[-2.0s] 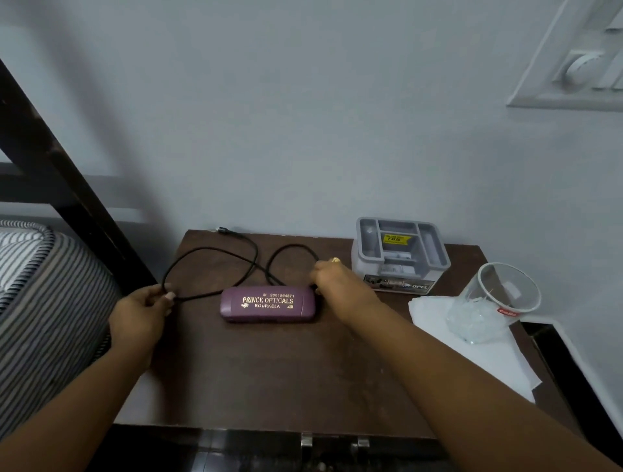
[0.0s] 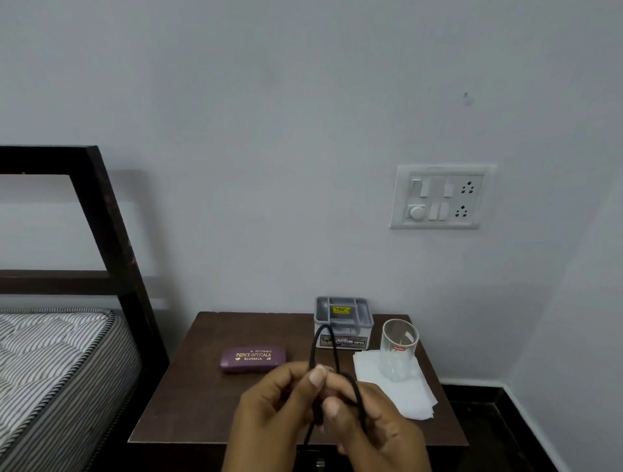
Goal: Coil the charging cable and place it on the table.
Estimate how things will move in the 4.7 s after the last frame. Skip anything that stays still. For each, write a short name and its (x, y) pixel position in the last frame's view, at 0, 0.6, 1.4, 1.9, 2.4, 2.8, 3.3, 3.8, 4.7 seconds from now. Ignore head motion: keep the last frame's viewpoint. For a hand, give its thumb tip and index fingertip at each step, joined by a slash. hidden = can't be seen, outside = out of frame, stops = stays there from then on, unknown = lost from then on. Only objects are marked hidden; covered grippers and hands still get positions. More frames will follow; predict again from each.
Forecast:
black charging cable: (329, 375) (350, 288) (311, 319) (321, 316) (329, 320) (323, 325) (330, 328) (289, 303) (316, 349)
left hand: (332, 371)/(335, 376) (285, 258)/(312, 264) (319, 279)/(337, 256) (314, 305)/(344, 324) (313, 289)/(355, 288) (308, 283)/(345, 295) (311, 280)/(321, 306) (269, 256)/(293, 271) (305, 299)/(322, 326)

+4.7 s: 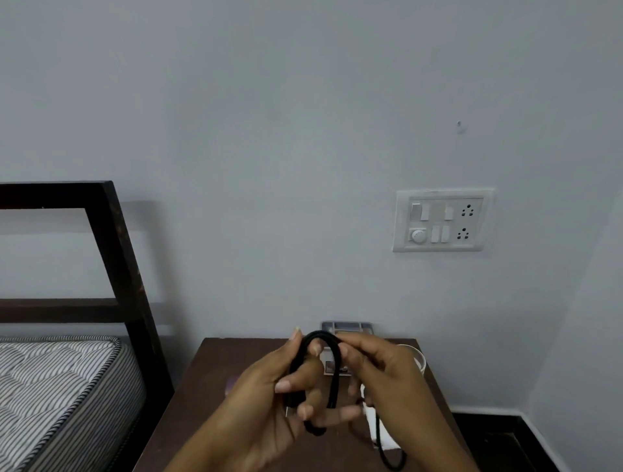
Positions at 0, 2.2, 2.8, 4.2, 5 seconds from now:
black charging cable: (316, 381) (284, 361) (283, 375) (303, 433) (339, 427)
left hand: (305, 330)/(321, 358) (273, 317)/(304, 318) (280, 337)/(311, 334) (314, 363)/(307, 409) (312, 373)/(321, 392)
right hand: (335, 347)/(320, 344) (295, 436)/(297, 411) (304, 425)/(312, 444) (324, 407)/(326, 406) (343, 387)/(348, 392)

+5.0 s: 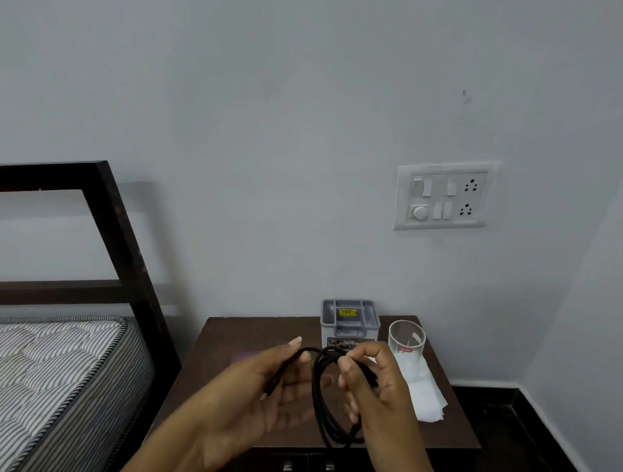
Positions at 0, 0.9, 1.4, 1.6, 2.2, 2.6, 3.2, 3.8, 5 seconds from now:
black charging cable: (338, 394) (322, 403) (340, 398) (341, 398) (342, 406) (306, 422) (299, 403) (308, 400) (299, 386)
left hand: (311, 344)/(319, 361) (317, 398)/(315, 386) (337, 446)/(347, 406) (338, 449)/(343, 421) outside/(344, 440) (309, 394)/(316, 391) (288, 374)/(308, 376) (304, 366)/(316, 361) (315, 396)/(306, 369)
right hand: (341, 358)/(347, 362) (328, 377)/(328, 374) (346, 359)/(346, 367) (348, 358)/(350, 366) (348, 357)/(350, 365) (353, 379)/(337, 365) (338, 384)/(331, 387) (325, 378)/(300, 413) (315, 399)/(318, 395)

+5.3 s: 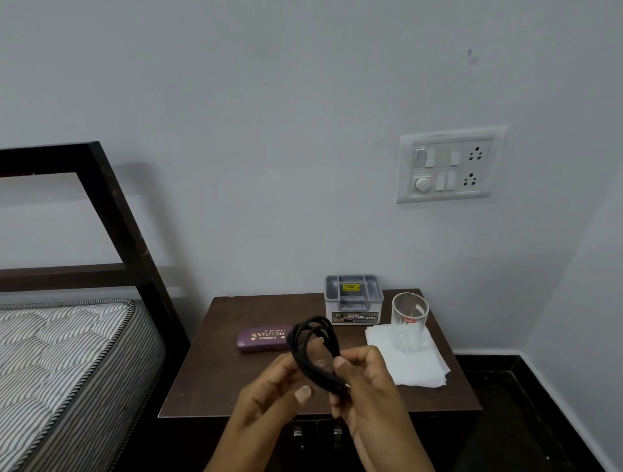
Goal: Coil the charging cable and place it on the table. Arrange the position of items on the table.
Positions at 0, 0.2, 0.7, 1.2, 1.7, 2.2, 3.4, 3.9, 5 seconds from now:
black charging cable: (316, 354) (310, 355) (301, 358) (309, 355) (320, 379) (294, 362) (277, 368) (249, 374) (255, 347)
left hand: (319, 404)/(320, 341) (323, 401)/(328, 347) (303, 355)/(302, 347) (334, 418)/(319, 377) (343, 438)/(341, 404) (294, 388)/(288, 361) (267, 377)/(266, 369) (240, 383)/(240, 375) (328, 290)/(334, 290)
right hand: (333, 359)/(333, 361) (329, 354)/(331, 359) (314, 362)/(318, 360) (328, 360)/(332, 361) (329, 364)/(337, 366) (331, 364)/(322, 346) (284, 386)/(287, 371) (252, 383)/(264, 370) (350, 300)/(381, 296)

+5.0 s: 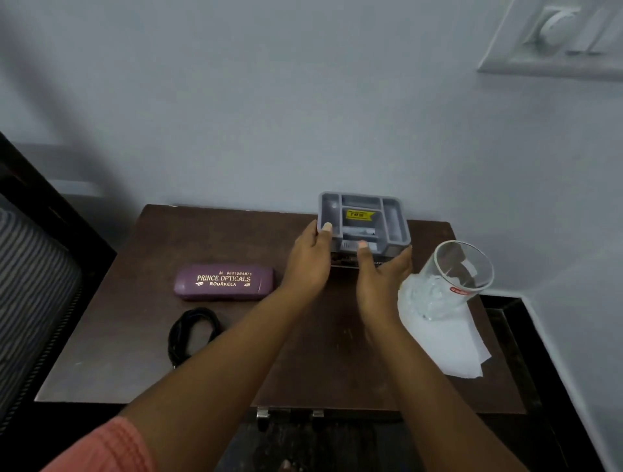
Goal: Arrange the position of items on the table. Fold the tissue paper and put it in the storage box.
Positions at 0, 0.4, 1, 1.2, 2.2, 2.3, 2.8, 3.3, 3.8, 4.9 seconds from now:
grey plastic storage box: (362, 229) (270, 211) (221, 208) (221, 208) (221, 208) (221, 208) (216, 223) (212, 229) stops
purple glasses case: (224, 281) (224, 281) (224, 281) (220, 281) (331, 239) (336, 236) stops
clear drinking glass: (450, 280) (450, 280) (450, 280) (450, 280) (450, 280) (450, 280) (450, 280) (450, 280) (449, 280) (325, 272)
left hand: (327, 221)/(336, 220) (230, 198)/(246, 216) (161, 216)/(176, 238) (186, 292)/(182, 270) (222, 237)/(220, 207) (221, 219)/(221, 192) (212, 245)/(219, 242) (270, 275)/(271, 256) (470, 314)/(435, 262) (335, 307)/(319, 260)
right hand: (362, 241)/(408, 237) (290, 222)/(300, 215) (243, 258)/(268, 227) (247, 302)/(252, 257) (364, 263)/(362, 225) (369, 260)/(367, 223) (368, 252)/(372, 219) (351, 295)/(361, 267) (430, 312)/(453, 274) (322, 305)/(338, 265)

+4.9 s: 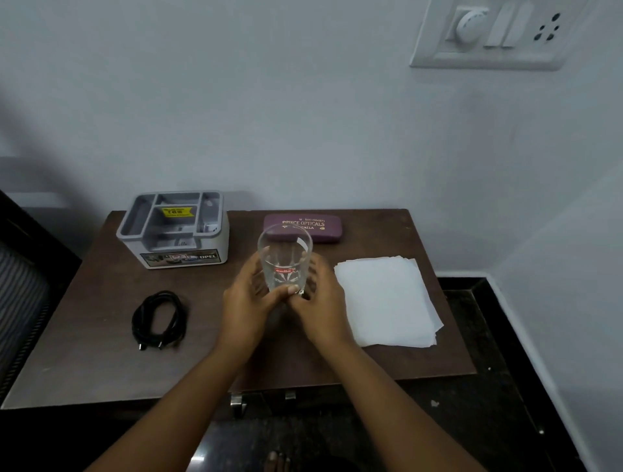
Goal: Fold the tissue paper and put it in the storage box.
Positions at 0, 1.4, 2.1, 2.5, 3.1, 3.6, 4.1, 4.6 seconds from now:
stack of white tissues: (386, 302) (391, 300) (382, 331) (380, 331) (377, 325) (375, 324) stops
left hand: (297, 292)/(278, 249) (397, 303)/(340, 258) (368, 329)/(356, 315) (355, 317)/(355, 318) (308, 316)/(334, 316) (319, 337)/(330, 317) (340, 340)/(320, 317) (339, 347)/(340, 322)
right hand: (284, 291)/(298, 254) (419, 272)/(419, 275) (405, 326)/(412, 314) (399, 325)/(407, 304) (340, 392)/(339, 380) (344, 386)/(344, 394) (348, 381)/(341, 377) (425, 327)/(429, 339)

